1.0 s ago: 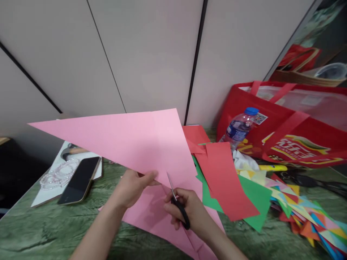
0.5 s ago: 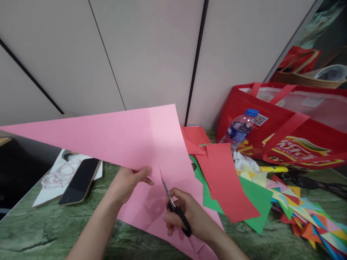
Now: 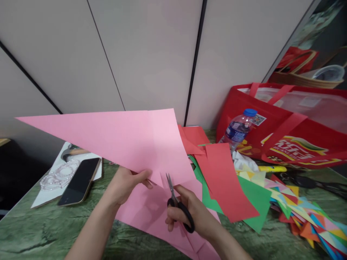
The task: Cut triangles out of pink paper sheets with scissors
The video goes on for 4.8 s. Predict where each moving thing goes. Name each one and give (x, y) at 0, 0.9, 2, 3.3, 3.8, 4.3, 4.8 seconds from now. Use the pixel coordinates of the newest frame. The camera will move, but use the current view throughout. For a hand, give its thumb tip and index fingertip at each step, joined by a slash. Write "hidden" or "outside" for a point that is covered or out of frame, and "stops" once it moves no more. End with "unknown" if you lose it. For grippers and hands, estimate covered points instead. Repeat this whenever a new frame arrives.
small black-handled scissors: (177, 205) (176, 206) (179, 203) (179, 203) (180, 205) (178, 206) (184, 200)
folded pink paper sheet: (136, 142) (144, 145) (142, 147) (142, 147) (150, 151) (121, 144) (141, 147)
left hand: (154, 172)/(150, 172) (161, 175)/(156, 169) (165, 180)/(162, 188) (165, 180)/(162, 190) (142, 157)/(150, 158) (143, 161)/(140, 158) (144, 160)/(141, 157)
right hand: (166, 210)/(166, 198) (162, 217)/(159, 194) (163, 209)/(164, 203) (163, 206)/(168, 204) (163, 206)/(168, 203) (167, 215)/(166, 207) (175, 207)/(169, 192)

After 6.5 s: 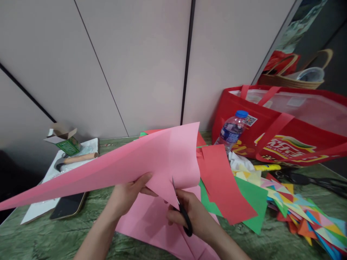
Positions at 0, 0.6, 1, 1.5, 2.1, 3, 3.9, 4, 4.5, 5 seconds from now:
left hand: (154, 172)/(154, 174) (153, 173)/(154, 174) (153, 172)/(156, 176) (153, 172)/(155, 173) (155, 172)/(155, 169) (154, 172)/(155, 164) (159, 177)/(161, 177) stops
right hand: (162, 220)/(166, 208) (163, 216)/(166, 206) (163, 217)/(167, 206) (165, 214)/(169, 208) (164, 216)/(167, 204) (163, 210)/(170, 206) (167, 201)/(169, 199) (168, 200)/(168, 199) (168, 206)/(170, 203) (169, 201)/(170, 202)

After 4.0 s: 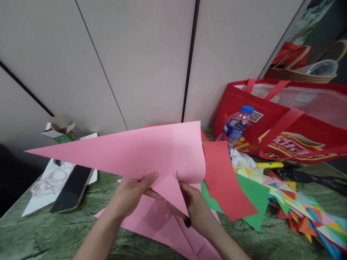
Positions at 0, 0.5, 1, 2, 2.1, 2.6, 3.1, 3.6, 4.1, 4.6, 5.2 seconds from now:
small black-handled scissors: (185, 211) (186, 210) (185, 209) (184, 193) (184, 191) (184, 189) (185, 194) (186, 197) (188, 201) (187, 188) (185, 175)
folded pink paper sheet: (145, 155) (145, 155) (145, 155) (154, 159) (154, 159) (154, 159) (154, 159) (154, 159) (157, 161) (157, 163) (161, 170)
left hand: (158, 173)/(160, 174) (158, 172)/(159, 171) (159, 173)/(160, 171) (164, 178)/(166, 188) (164, 180)/(167, 187) (164, 179)/(167, 188) (164, 179)/(167, 186) (165, 179)/(168, 185) (160, 186)/(156, 166) (150, 168)/(150, 164) (156, 173)/(155, 171)
right hand: (168, 197)/(168, 196) (168, 202)/(170, 199) (169, 198)/(170, 198) (168, 199)/(168, 188) (168, 200)/(168, 188) (167, 199)/(168, 189) (168, 198)/(167, 190) (170, 193)/(168, 191) (170, 199)/(171, 197) (171, 200)/(170, 196) (172, 196)/(172, 186)

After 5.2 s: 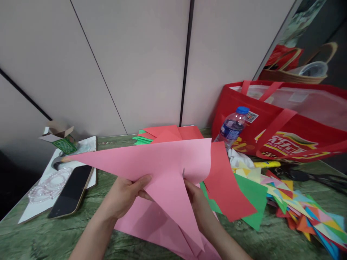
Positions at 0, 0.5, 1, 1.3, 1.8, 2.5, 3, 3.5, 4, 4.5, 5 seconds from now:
small black-handled scissors: (184, 176) (182, 175) (182, 174) (181, 174) (182, 174) (184, 174) (189, 174) (188, 173) (189, 174) (191, 183) (189, 177)
folded pink paper sheet: (160, 172) (160, 172) (159, 172) (159, 171) (160, 171) (161, 173) (165, 177) (165, 176) (165, 175) (165, 177) (162, 179)
left hand: (154, 175)/(154, 173) (153, 175)/(152, 176) (154, 175)/(153, 174) (154, 175)/(153, 174) (155, 175)/(154, 178) (156, 178)/(155, 180) (160, 180)/(160, 187) (159, 180)/(159, 184) (160, 180)/(161, 184) (153, 191)/(154, 183) (146, 175)/(149, 177)
right hand: (170, 198)/(170, 188) (172, 200)/(172, 191) (170, 195)/(168, 192) (169, 195)/(168, 192) (170, 194)/(168, 192) (172, 197)/(171, 188) (174, 196)/(176, 181) (177, 196)/(176, 185) (177, 197)/(176, 187) (179, 195)/(176, 182) (175, 196)/(175, 187)

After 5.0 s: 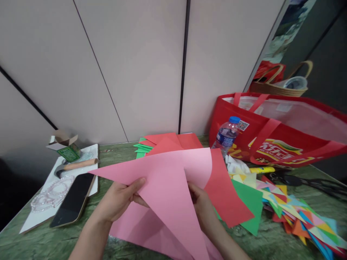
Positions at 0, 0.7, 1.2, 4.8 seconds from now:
small black-handled scissors: (189, 182) (186, 173) (188, 178) (191, 185)
folded pink paper sheet: (164, 184) (165, 186) (165, 186) (164, 195)
left hand: (149, 180)/(151, 182) (152, 183)/(153, 186) (154, 182)/(153, 186) (143, 183)/(141, 197)
right hand: (176, 200)/(176, 192) (173, 193)/(175, 186) (175, 193)/(178, 190) (179, 198)/(182, 191)

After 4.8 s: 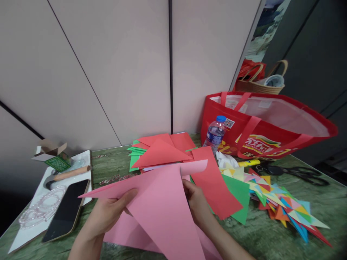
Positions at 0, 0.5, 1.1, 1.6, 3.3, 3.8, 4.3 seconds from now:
small black-handled scissors: (184, 186) (184, 186) (184, 191) (188, 180) (165, 217) (203, 183) (190, 191)
folded pink paper sheet: (157, 199) (157, 199) (154, 195) (140, 174) (144, 161) hidden hidden
pink paper offcut strip: hidden hidden (182, 173) (174, 170) (218, 196) stops
folded pink paper sheet: (136, 235) (136, 235) (136, 235) (136, 235) (136, 235) (164, 191) (145, 169)
left hand: (136, 189)/(135, 203) (136, 189)/(135, 202) (135, 180)/(136, 184) (126, 175)/(127, 173) (127, 172)/(130, 169) (176, 230)/(173, 216) (150, 183)/(152, 184)
right hand: (173, 200)/(175, 192) (174, 198)/(179, 197) (175, 190)/(176, 186) (187, 182)/(184, 175) (160, 221)/(160, 215) (189, 185)/(191, 176) (176, 186)/(182, 180)

